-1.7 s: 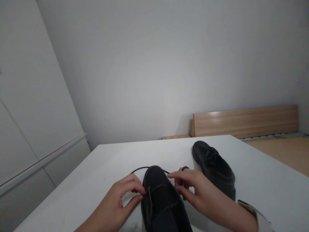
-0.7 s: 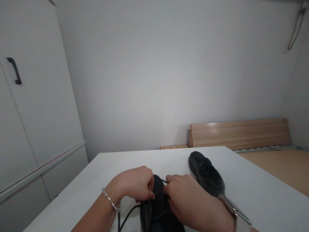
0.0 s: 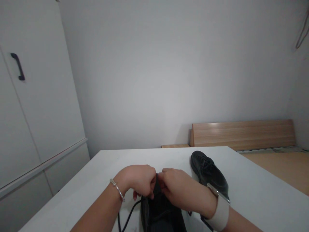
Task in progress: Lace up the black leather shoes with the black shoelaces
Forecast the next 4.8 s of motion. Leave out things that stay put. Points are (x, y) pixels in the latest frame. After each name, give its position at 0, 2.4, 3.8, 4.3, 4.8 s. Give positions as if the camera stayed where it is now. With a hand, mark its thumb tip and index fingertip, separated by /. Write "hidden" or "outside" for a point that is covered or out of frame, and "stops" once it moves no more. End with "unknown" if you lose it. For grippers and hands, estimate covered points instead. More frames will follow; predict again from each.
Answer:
black shoelace: (137, 202) (161, 134) (153, 126) (157, 147) (153, 172)
black leather shoe: (161, 208) (160, 203) (156, 198) stops
left hand: (146, 198)/(147, 201) (164, 189)/(165, 192) (160, 169)/(156, 151) (169, 108)/(158, 117) (120, 108)/(126, 109)
right hand: (166, 186)/(161, 189) (173, 68)/(177, 52) (163, 48)/(164, 27) unknown

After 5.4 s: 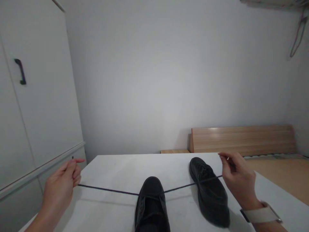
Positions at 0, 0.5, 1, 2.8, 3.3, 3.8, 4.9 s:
black shoelace: (152, 195) (153, 195) (156, 195) (161, 189) (160, 191) hidden (144, 186)
left hand: (82, 157)/(86, 162) (128, 190)/(135, 192) (137, 204)/(138, 210) (140, 213)/(151, 201) (142, 204)/(152, 196) (144, 199)/(154, 193) (150, 166)/(144, 171)
right hand: (219, 158)/(218, 159) (173, 194)/(167, 197) (168, 202)/(165, 207) unknown

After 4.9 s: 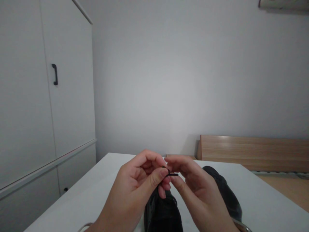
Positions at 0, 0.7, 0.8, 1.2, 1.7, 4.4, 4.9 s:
black shoelace: (168, 184) (163, 198) (161, 197) (161, 196) (163, 199) (169, 192) (170, 196)
black leather shoe: (163, 211) (163, 211) (163, 211) (163, 211) (163, 211) (158, 199) (162, 202)
left hand: (177, 165)/(168, 170) (131, 167)/(129, 177) (126, 171)/(124, 181) (117, 166)/(116, 172) (144, 194)/(143, 202) (153, 208)/(153, 214) unknown
right hand: (170, 173)/(164, 163) (204, 170)/(201, 175) (208, 168)/(205, 174) (209, 168)/(214, 180) (182, 205)/(189, 211) unknown

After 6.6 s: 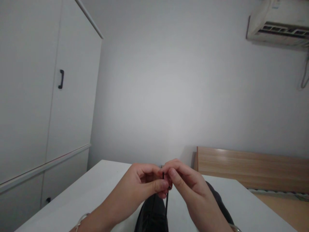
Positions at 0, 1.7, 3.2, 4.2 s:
black shoelace: (167, 200) (156, 223) (159, 222) (157, 224)
left hand: (173, 182)/(171, 189) (138, 222)/(144, 213) (166, 230)/(160, 230) outside
right hand: (169, 168)/(163, 183) (181, 227)/(171, 214) (160, 213)/(155, 222) (172, 228)/(170, 227)

